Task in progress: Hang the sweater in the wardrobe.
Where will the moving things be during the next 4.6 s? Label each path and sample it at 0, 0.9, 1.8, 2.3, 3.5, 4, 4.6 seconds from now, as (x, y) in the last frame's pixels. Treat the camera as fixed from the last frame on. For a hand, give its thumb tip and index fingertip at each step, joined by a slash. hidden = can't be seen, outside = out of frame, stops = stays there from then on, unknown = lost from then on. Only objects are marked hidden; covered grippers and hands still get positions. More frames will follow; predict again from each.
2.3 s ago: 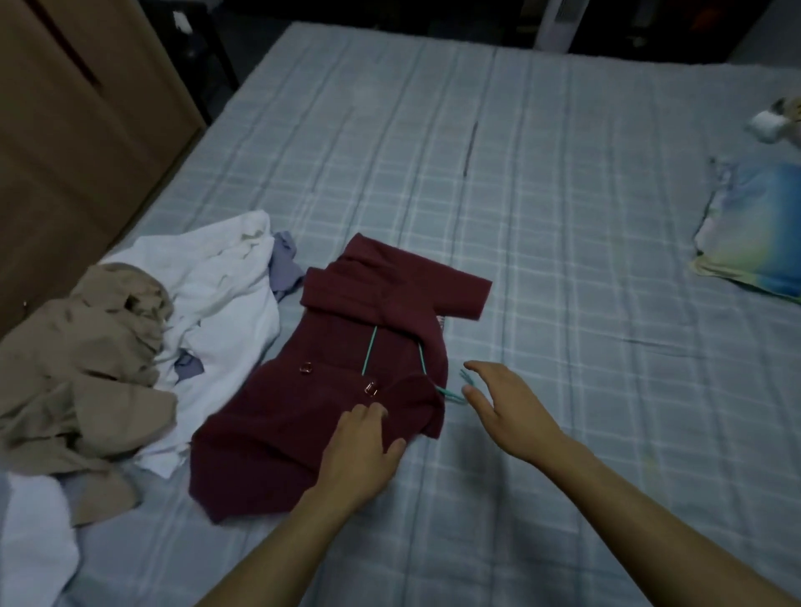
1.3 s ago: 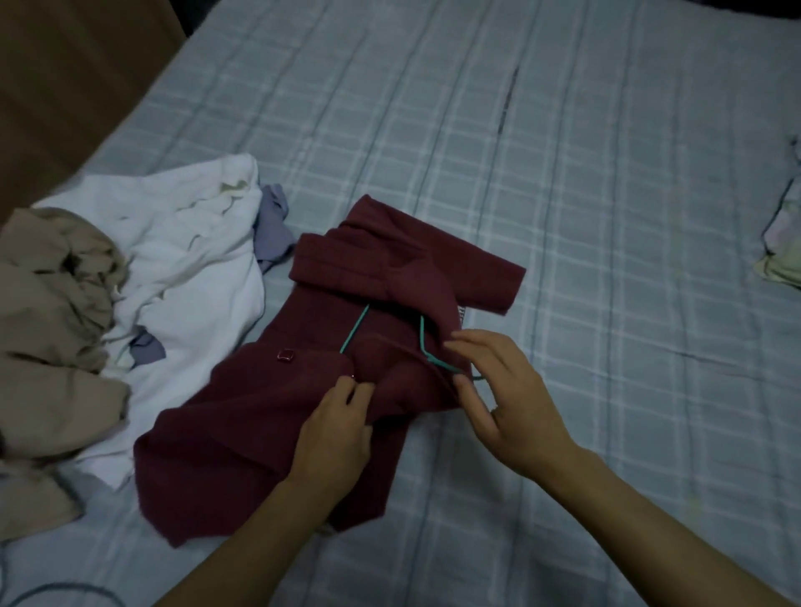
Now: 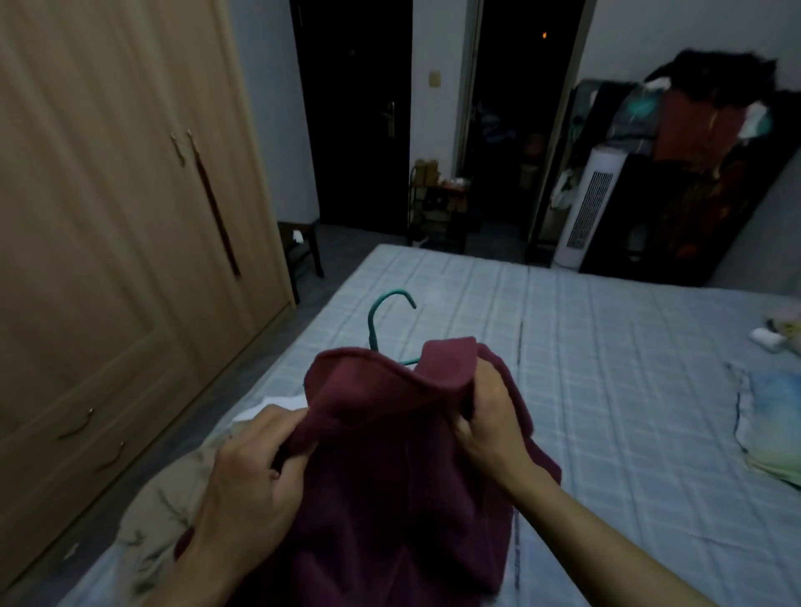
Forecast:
maroon sweater: (394, 476) outside hidden hidden hidden hidden hidden
right hand: (445, 394)/(453, 360) (516, 504)/(508, 351) unknown

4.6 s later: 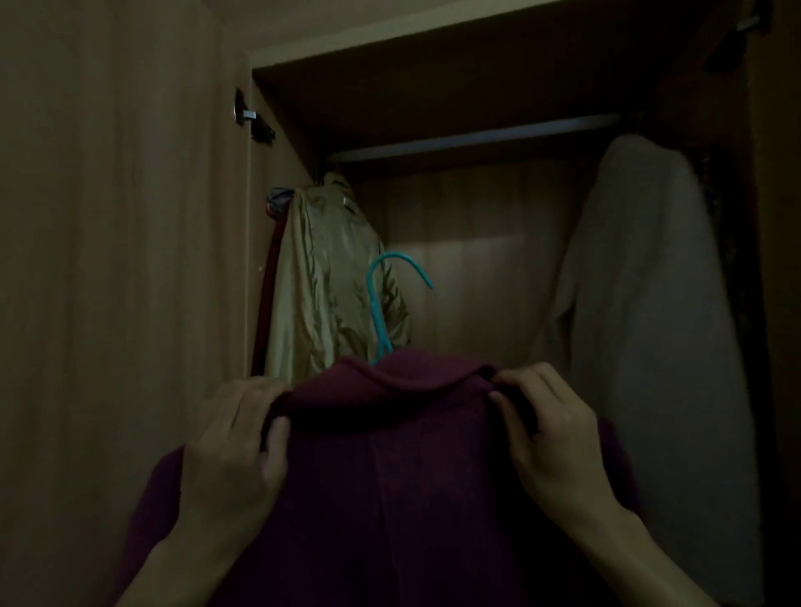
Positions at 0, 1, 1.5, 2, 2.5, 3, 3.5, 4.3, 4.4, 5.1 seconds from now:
maroon sweater: (388, 494) (355, 319) (356, 292) (323, 247) (324, 257) (326, 275) (326, 302) (325, 308) (324, 313) (311, 319)
teal clothes hanger: (380, 328) (358, 226) (381, 215) (355, 166) (356, 181) (356, 187) (356, 187) hidden hidden hidden
left hand: (278, 413)/(280, 387) (310, 265)/(311, 255) (325, 236)/(329, 227) (318, 179)/(321, 171) (327, 202)/(331, 188) (322, 261)/(337, 219) (312, 338)/(306, 303) (288, 346)/(308, 319) (302, 341)/(317, 317) (346, 355)/(345, 329)
right hand: (497, 392)/(494, 384) (418, 261)/(414, 259) (408, 248)/(405, 247) (379, 197)/(376, 194) (374, 213)/(372, 210) (354, 266)/(369, 244) (358, 329)/(375, 302) (340, 345)/(346, 318) (336, 361)/(340, 332) (371, 390)/(378, 362)

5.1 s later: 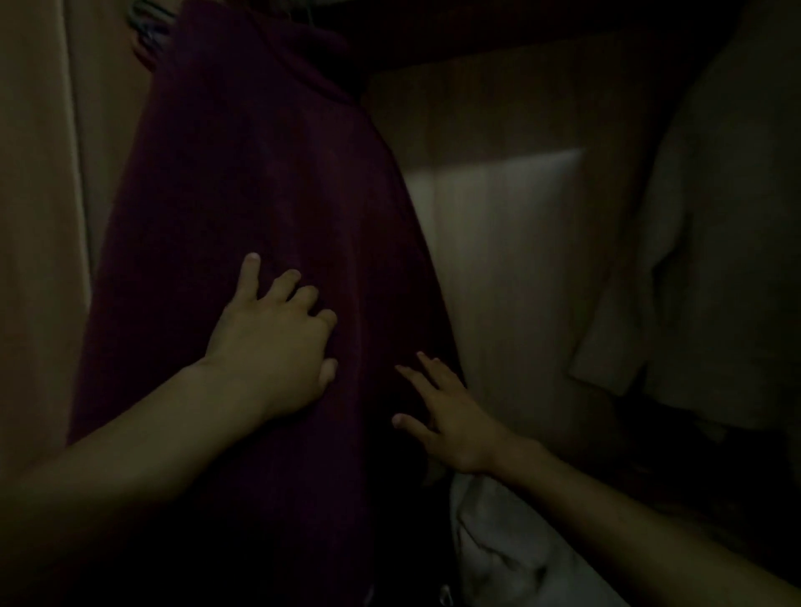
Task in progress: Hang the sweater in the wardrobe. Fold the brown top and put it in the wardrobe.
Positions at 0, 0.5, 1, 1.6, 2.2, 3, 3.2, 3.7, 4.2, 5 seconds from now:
maroon sweater: (263, 288) (262, 411) (262, 411) (262, 411) hidden hidden hidden hidden hidden hidden
left hand: (344, 358)/(335, 307) (529, 527)/(492, 423) unknown
right hand: (392, 417)/(397, 361) (604, 523)/(593, 417) unknown

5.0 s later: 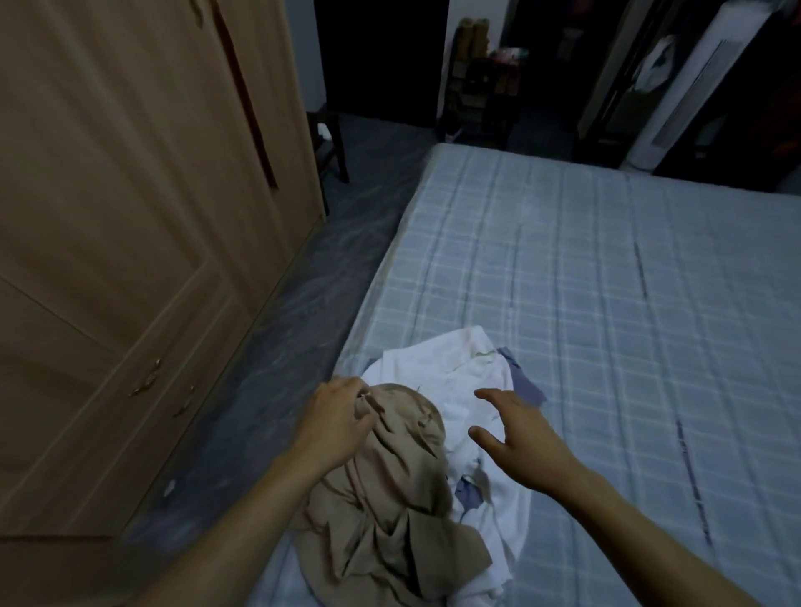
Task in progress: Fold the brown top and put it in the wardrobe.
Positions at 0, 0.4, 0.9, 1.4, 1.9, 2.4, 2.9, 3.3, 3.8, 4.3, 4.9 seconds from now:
brown long-sleeved top: (382, 501) (382, 491) (386, 496) (386, 461) (467, 458) outside outside outside outside outside outside
left hand: (375, 411)/(367, 402) (378, 400)/(377, 386) (386, 395)/(388, 395) (405, 331)/(406, 331) (521, 306)/(528, 311) unknown
right hand: (469, 426)/(475, 388) (421, 428)/(440, 393) (444, 433)/(441, 430) (414, 433)/(420, 428) (556, 471)/(554, 397) outside outside outside unknown

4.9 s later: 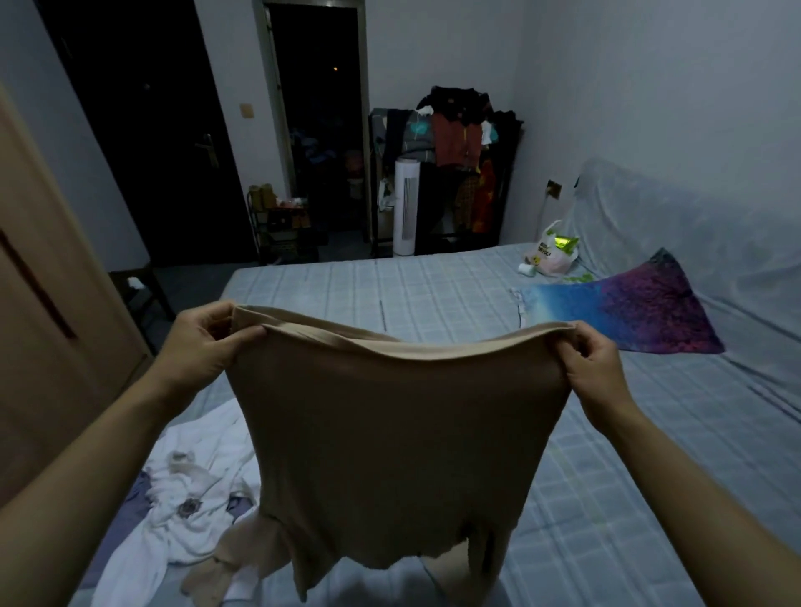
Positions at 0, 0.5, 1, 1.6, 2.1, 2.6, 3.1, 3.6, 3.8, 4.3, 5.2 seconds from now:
brown long-sleeved top: (394, 451) (393, 404) (375, 424) (379, 438) (381, 445) (382, 439) (380, 437) (398, 423) (392, 397) (417, 309) (397, 296)
left hand: (262, 328)/(267, 319) (301, 308)/(302, 308) (334, 349)/(331, 346) (368, 492)/(367, 492) (381, 545)/(381, 520) (372, 482)/(374, 479) (349, 484)/(362, 475) (351, 395)/(357, 374) (352, 330)/(360, 322) (333, 190)/(337, 186) (331, 200)/(330, 189)
right hand: (551, 330)/(545, 339) (494, 313)/(492, 316) (431, 345)/(442, 336) (406, 511)/(410, 502) (416, 538)/(413, 523) (415, 489)/(418, 493) (409, 497)/(412, 494) (440, 394)/(432, 390) (459, 321)/(451, 321) (458, 158)/(452, 169) (445, 151)/(438, 158)

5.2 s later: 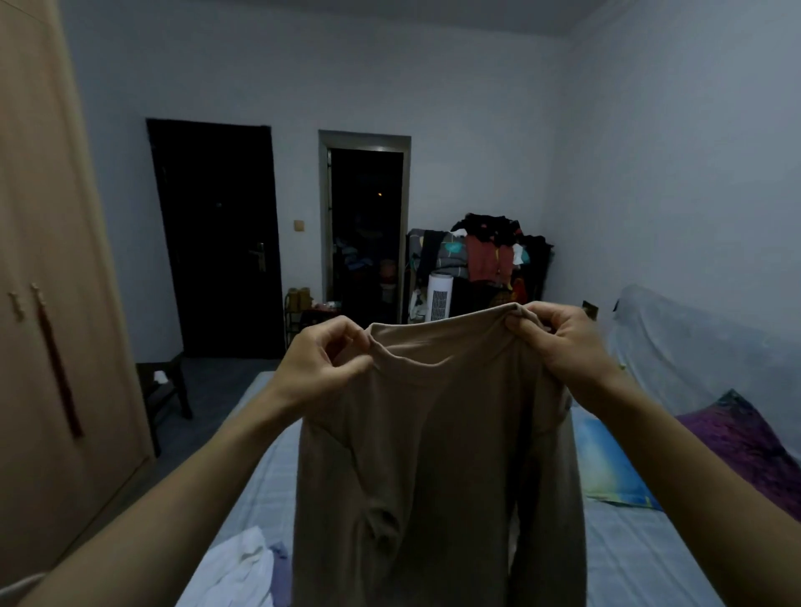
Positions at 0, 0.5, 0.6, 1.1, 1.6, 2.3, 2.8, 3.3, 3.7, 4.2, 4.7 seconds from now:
brown long-sleeved top: (438, 469) (439, 465) (437, 472) (427, 468) (447, 481) (424, 473) (430, 483) (440, 490) (425, 497) (421, 492) (439, 499)
left hand: (371, 360)/(372, 350) (371, 372)/(388, 372) (368, 384)/(375, 380) (364, 351)/(361, 331) (372, 362)/(373, 352) (395, 356)/(393, 360) (420, 363)/(449, 360) (436, 392)/(431, 368) (445, 364)/(445, 363) (415, 362)/(415, 358) (415, 357)/(414, 353)
right hand: (509, 315)/(499, 321) (511, 317)/(502, 325) (513, 321)/(504, 329) (523, 326)/(514, 329) (525, 347)/(519, 355) (472, 352)/(474, 372) (427, 375)/(433, 363) (455, 374)/(442, 368) (455, 437)/(465, 371) (482, 423)/(476, 427) (486, 479)/(489, 489)

